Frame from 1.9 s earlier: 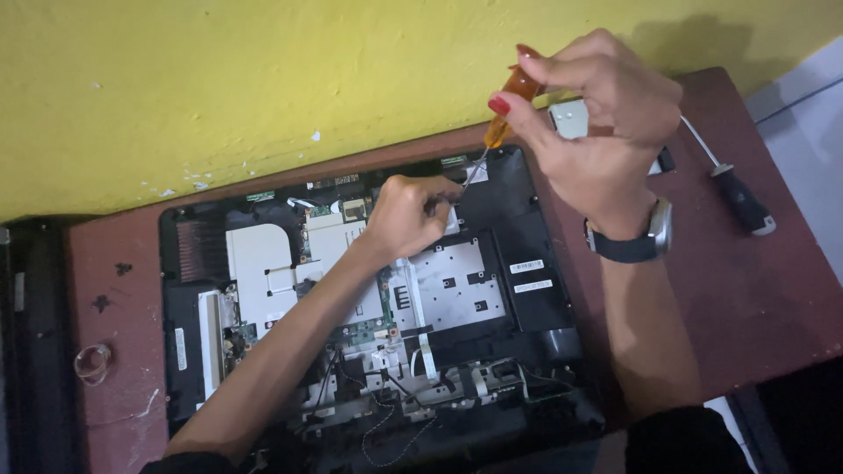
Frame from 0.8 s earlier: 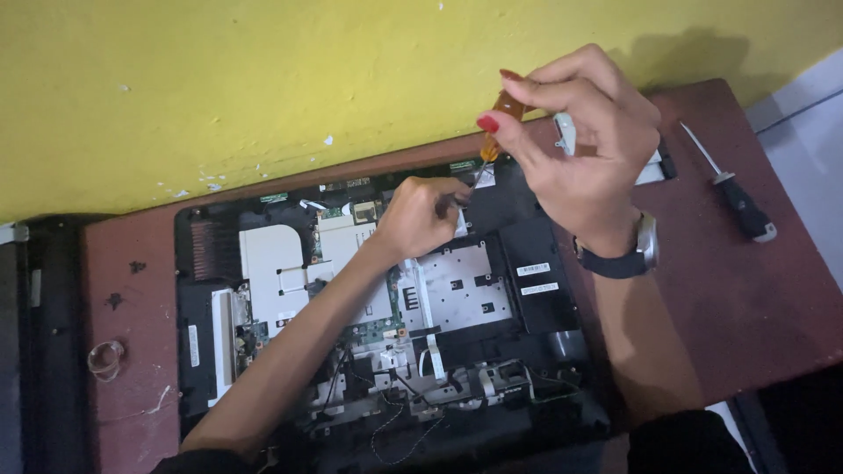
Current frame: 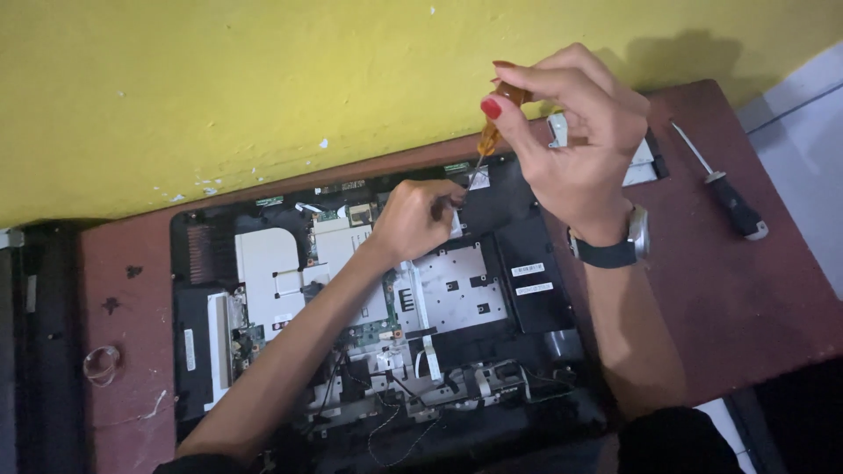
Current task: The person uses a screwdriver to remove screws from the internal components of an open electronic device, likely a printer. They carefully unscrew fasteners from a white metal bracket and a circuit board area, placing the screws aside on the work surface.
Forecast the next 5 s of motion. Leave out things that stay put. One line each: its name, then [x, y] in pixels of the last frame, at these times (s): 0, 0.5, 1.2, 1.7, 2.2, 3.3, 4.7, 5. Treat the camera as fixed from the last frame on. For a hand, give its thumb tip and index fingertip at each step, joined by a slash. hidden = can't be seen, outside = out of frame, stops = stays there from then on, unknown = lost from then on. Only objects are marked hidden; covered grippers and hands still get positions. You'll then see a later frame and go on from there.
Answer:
orange-handled screwdriver: [489, 138] [482, 143] [492, 141] [482, 153] [486, 150] [495, 155] [488, 157] [484, 160]
right hand: [487, 93]/[502, 68] [487, 108]/[485, 87] [495, 100]/[498, 80] [481, 116]/[489, 89] [490, 112]/[494, 84] [498, 115]/[512, 109] [488, 121]/[501, 115] [486, 124]/[490, 115]

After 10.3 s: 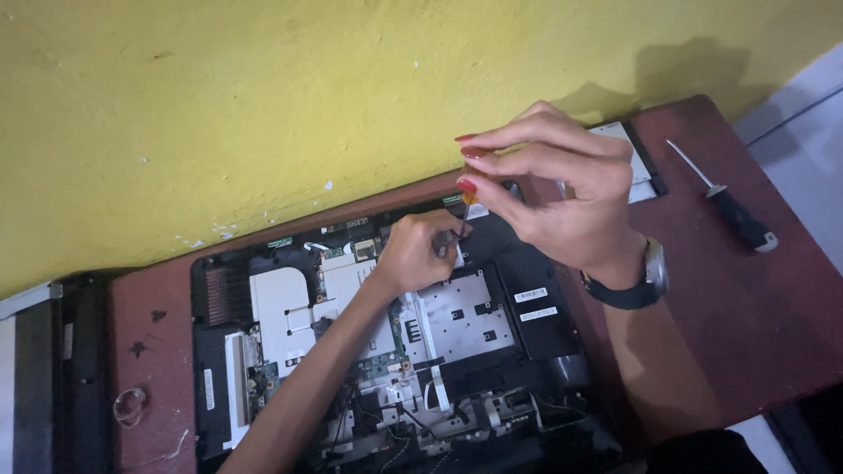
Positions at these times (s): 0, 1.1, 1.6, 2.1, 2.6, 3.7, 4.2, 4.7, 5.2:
right hand: [456, 171]/[470, 165] [466, 159]/[475, 164] [469, 156]/[478, 166] [466, 157]/[485, 162] [475, 152]/[485, 158] [473, 156]/[489, 162] [484, 144]/[493, 156] [474, 147]/[492, 165] [464, 159]/[489, 164]

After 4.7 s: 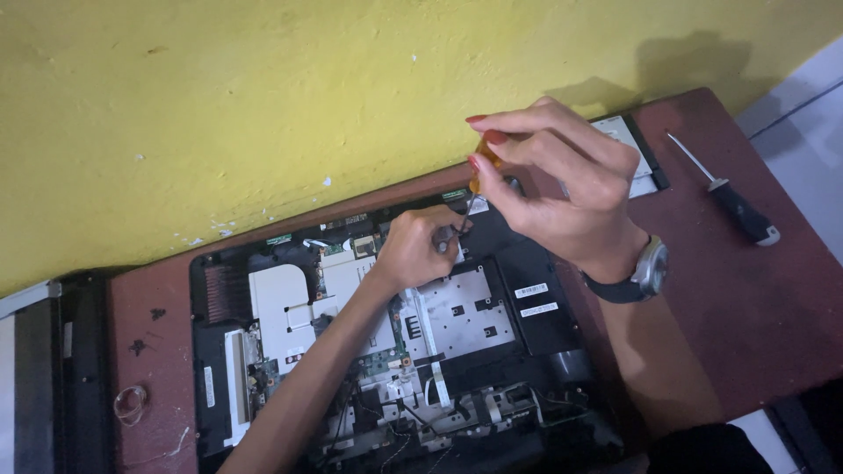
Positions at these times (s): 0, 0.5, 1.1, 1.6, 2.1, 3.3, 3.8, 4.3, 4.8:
right hand: [475, 140]/[493, 158] [464, 152]/[490, 157] [475, 149]/[490, 161] [473, 149]/[488, 163] [464, 159]/[488, 164] [466, 149]/[498, 170] [464, 153]/[491, 159] [477, 147]/[497, 162] [476, 144]/[490, 155]

